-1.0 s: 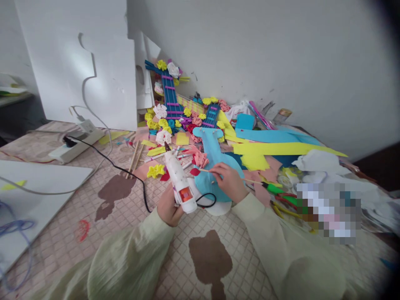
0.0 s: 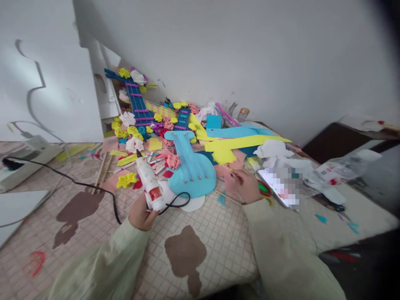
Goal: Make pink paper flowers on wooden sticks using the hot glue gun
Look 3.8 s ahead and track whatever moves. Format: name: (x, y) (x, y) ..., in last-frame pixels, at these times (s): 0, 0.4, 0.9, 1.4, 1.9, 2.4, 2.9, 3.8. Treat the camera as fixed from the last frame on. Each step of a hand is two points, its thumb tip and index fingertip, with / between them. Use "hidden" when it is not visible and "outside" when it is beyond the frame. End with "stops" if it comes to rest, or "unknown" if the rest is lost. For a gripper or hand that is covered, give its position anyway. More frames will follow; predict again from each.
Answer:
white hot glue gun: (151, 183) (153, 185) (168, 192) (175, 190) (191, 210) (216, 244) (229, 237) (208, 175)
thin wooden stick: (236, 175) (250, 175) (239, 185) stops
red paper petal: (138, 184) (138, 184) (138, 184) (138, 184) (138, 184) (138, 184) (146, 182) (166, 177)
left hand: (157, 202)/(159, 201) (159, 205)/(160, 200) (167, 214)/(166, 211) (173, 215)/(171, 210) (184, 247)/(184, 234) (140, 191)/(141, 185) (140, 194)/(140, 194) (168, 183)/(168, 185)
right hand: (236, 176)/(230, 173) (256, 176)/(253, 173) (283, 201)/(291, 187) (278, 202)/(288, 186) (177, 230)/(173, 211) (199, 266)/(193, 240) (212, 255)/(203, 231) (204, 184)/(198, 188)

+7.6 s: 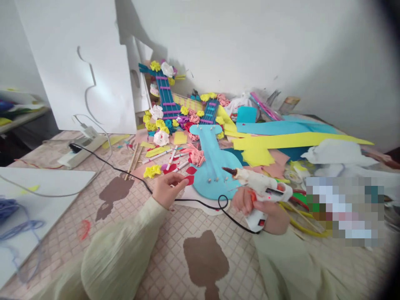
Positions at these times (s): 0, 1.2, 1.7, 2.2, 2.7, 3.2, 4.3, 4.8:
white hot glue gun: (262, 187) (273, 190) (272, 189) (217, 223) (177, 178) (173, 176) (180, 178) (180, 178)
thin wooden stick: (298, 212) (298, 212) (298, 212) (298, 212) (298, 212) (236, 180) (228, 179) (228, 179)
left hand: (189, 180)/(185, 181) (196, 173)/(190, 177) (191, 175)/(189, 177) (217, 251)/(223, 249) (186, 197)/(180, 204) (182, 192)/(184, 192) (186, 194)/(186, 193) (186, 195)/(186, 193)
right hand: (255, 205)/(251, 213) (263, 208)/(260, 217) (263, 206)/(258, 215) (213, 277)/(207, 222) (281, 218)/(277, 219) (235, 181)/(233, 182) (225, 177)/(222, 178) (226, 178)/(222, 179)

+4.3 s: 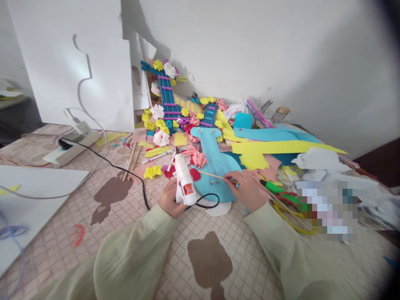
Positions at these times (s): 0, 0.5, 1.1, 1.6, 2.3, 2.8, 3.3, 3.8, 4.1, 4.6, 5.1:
white hot glue gun: (184, 180) (185, 180) (185, 180) (184, 181) (187, 188) (233, 243) (247, 267) (284, 238) (267, 195) (252, 195) (240, 207)
thin wooden stick: (230, 181) (230, 181) (231, 182) (229, 182) (276, 198) stops
yellow paper flower: (153, 172) (153, 172) (153, 172) (153, 172) (153, 172) (153, 172) (153, 172) (180, 166) (188, 176) (188, 182) (192, 191)
left hand: (191, 196)/(191, 195) (190, 197)/(190, 195) (190, 197)/(191, 195) (190, 197)/(190, 195) (195, 205)/(187, 209) (222, 278)/(215, 263) (161, 173)/(160, 163) (176, 164)/(190, 165) (187, 177)/(191, 170) (188, 187)/(185, 174) (195, 199)/(193, 179)
right hand: (227, 179)/(224, 180) (228, 180)/(224, 181) (227, 181)/(224, 182) (225, 182)/(222, 183) (278, 210)/(276, 206) (210, 267)/(201, 237) (249, 295)/(215, 265) (274, 242)/(270, 261) (256, 206)/(249, 213) (242, 202)/(237, 209) (232, 215)/(231, 230)

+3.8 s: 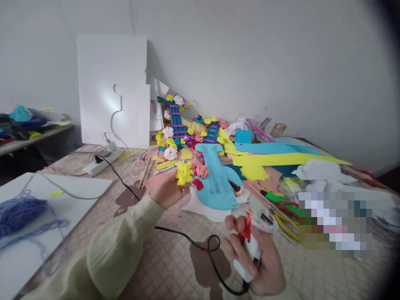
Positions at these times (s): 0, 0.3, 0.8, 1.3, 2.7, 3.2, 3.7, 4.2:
white hot glue gun: (256, 222) (247, 192) (242, 197) (233, 209) (234, 211) (235, 210) (235, 210) (249, 199)
yellow paper flower: (184, 173) (191, 183) (191, 189) (194, 195) (194, 199) (193, 198) (192, 196) (189, 183)
left hand: (180, 170)/(191, 173) (189, 182)/(193, 177) (190, 191)/(188, 182) (196, 201)/(194, 184) (196, 206)/(194, 187) (196, 204)/(193, 186) (196, 203)/(193, 186) (191, 189)/(190, 176)
right hand: (250, 227)/(244, 236) (239, 201)/(233, 206) (234, 204)/(230, 210) (226, 214)/(225, 228) (225, 218)/(228, 232) (225, 216)/(230, 230) (225, 216)/(229, 229) (240, 207)/(239, 218)

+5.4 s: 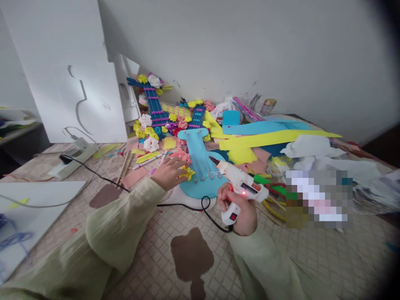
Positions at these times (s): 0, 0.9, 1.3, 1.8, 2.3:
left hand: (188, 178)/(188, 176) (182, 170)/(185, 169) (184, 163)/(184, 166) (185, 167)/(183, 167) (187, 172)/(181, 165)

